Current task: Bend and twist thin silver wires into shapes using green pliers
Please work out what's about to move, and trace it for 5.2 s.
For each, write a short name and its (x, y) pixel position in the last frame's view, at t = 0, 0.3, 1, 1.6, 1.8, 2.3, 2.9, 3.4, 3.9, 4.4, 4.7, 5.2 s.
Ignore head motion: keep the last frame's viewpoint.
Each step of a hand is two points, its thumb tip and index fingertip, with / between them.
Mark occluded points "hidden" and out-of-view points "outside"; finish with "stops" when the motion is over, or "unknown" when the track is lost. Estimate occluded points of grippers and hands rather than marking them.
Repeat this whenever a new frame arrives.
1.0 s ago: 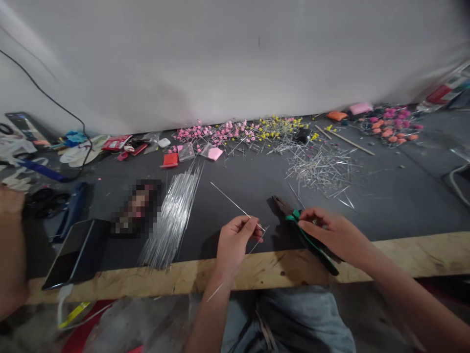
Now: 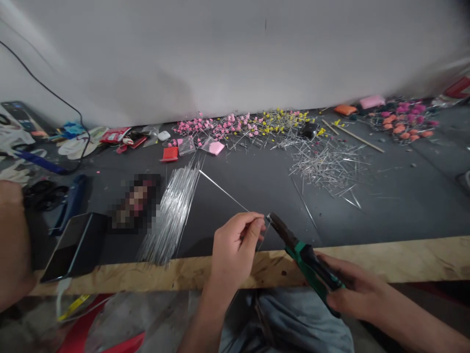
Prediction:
green-handled pliers: (304, 259) (303, 260) (303, 261) (300, 262) (299, 262) (299, 264) (299, 268) (304, 248) (323, 187) (326, 189) stops
bent, twisted silver wire: (264, 218) (265, 220) (262, 220) (259, 221) (258, 221) (257, 223) (257, 224) (252, 213) (255, 190) (267, 181) (267, 183) (267, 177)
left hand: (260, 223)/(264, 220) (261, 225)/(267, 222) (257, 226)/(264, 224) (254, 228)/(261, 225) (253, 227)/(260, 226) (251, 224)/(257, 223) (252, 224)/(257, 223) (242, 208)/(246, 208) (249, 185)/(249, 184) (262, 175)/(262, 175) (264, 176)/(264, 176) (264, 181)/(265, 177)
right hand: (327, 293)/(297, 260) (326, 297)/(291, 261) (329, 305)/(292, 263) (321, 302)/(285, 262) (316, 299)/(281, 259) (312, 299)/(285, 272) (309, 301)/(290, 293) (310, 271)/(295, 254) (321, 201)/(325, 198) (280, 186)/(275, 183) (269, 183)/(267, 189) (271, 176)/(269, 179)

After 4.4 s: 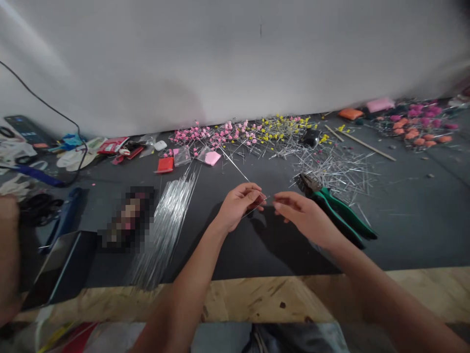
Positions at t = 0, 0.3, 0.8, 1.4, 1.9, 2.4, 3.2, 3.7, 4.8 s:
bent, twisted silver wire: (265, 199) (264, 201) (264, 194) (260, 197) (260, 200) (257, 197) stops
right hand: (278, 205)/(274, 200) (266, 201)/(265, 207) (269, 193)/(267, 196) (263, 200)/(261, 202) (260, 201)/(261, 206) (260, 200)/(259, 202) (258, 200)/(257, 204) (260, 199)/(258, 199) (260, 197)/(261, 203)

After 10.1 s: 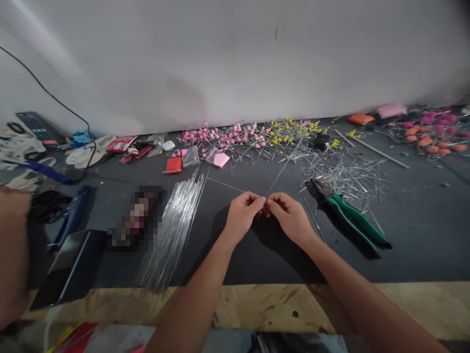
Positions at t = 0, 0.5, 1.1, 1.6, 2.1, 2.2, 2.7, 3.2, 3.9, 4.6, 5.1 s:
left hand: (265, 199)/(264, 204) (267, 200)/(268, 203) (268, 203)/(268, 198) (266, 201)/(267, 196) (266, 200)/(268, 196) (266, 200)/(267, 196) (266, 200)/(266, 198) (265, 198)/(264, 195) (262, 198)/(263, 194) (262, 196)/(260, 192) (261, 196)/(258, 193)
right hand: (269, 201)/(267, 206) (270, 200)/(270, 206) (271, 200)/(270, 201) (271, 200)/(271, 196) (270, 199)/(269, 202) (270, 198)/(269, 202) (269, 197)/(267, 200) (271, 195)/(271, 200) (267, 203)/(269, 210) stops

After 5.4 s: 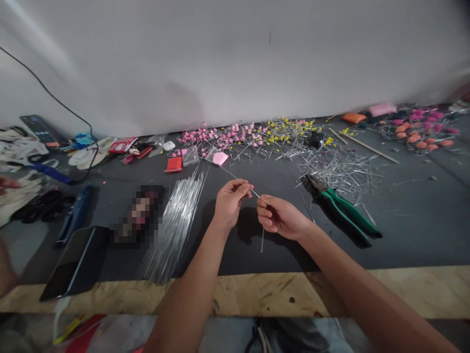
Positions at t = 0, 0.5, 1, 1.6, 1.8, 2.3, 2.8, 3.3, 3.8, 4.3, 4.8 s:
bent, twisted silver wire: (258, 197) (264, 198) (266, 198) (258, 196) (261, 196) (262, 195) (256, 192) (254, 193) (254, 192) (261, 195) (276, 193)
left hand: (250, 186)/(247, 184) (221, 176)/(221, 177) (266, 198)/(260, 184) (256, 191)/(253, 189) (260, 194)/(259, 191) (262, 195)/(263, 196) (255, 190)/(256, 191) (257, 191)/(256, 192) (256, 191)/(256, 191) (262, 195)/(261, 197) (251, 221)/(251, 208)
right hand: (261, 199)/(266, 207) (267, 198)/(274, 205) (265, 199)/(268, 205) (265, 198)/(259, 202) (267, 198)/(264, 202) (266, 198)/(264, 202) (276, 197)/(272, 197) (313, 256)/(304, 235) (268, 237)/(262, 214) (266, 200)/(263, 195) (281, 191)/(278, 192)

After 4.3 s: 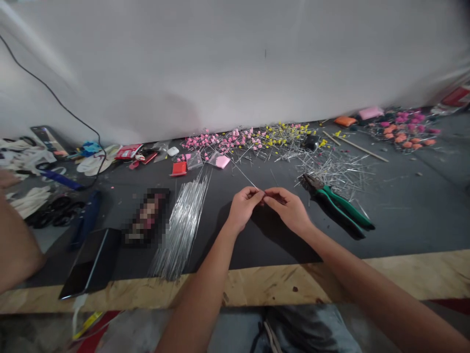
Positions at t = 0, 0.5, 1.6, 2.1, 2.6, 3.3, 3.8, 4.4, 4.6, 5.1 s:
bent, twisted silver wire: (263, 193) (277, 191) (268, 203) (274, 198) (266, 199) (281, 215) (291, 214) (280, 220) (278, 225) (271, 243)
left hand: (264, 192)/(263, 195) (255, 217)/(254, 206) (249, 218)/(247, 209) (268, 202)/(270, 198) (266, 197)/(267, 196) (278, 207)/(277, 210) (281, 228)/(282, 217) (267, 223)/(269, 222) (263, 226)/(266, 225) (261, 243)/(261, 244)
right hand: (268, 197)/(265, 193) (281, 189)/(278, 190) (275, 205)/(276, 204) (275, 195)/(272, 193) (270, 202)/(268, 203) (296, 218)/(290, 215) (295, 213)/(297, 219) (334, 210)/(334, 203) (339, 216)/(344, 209) (327, 210)/(332, 202)

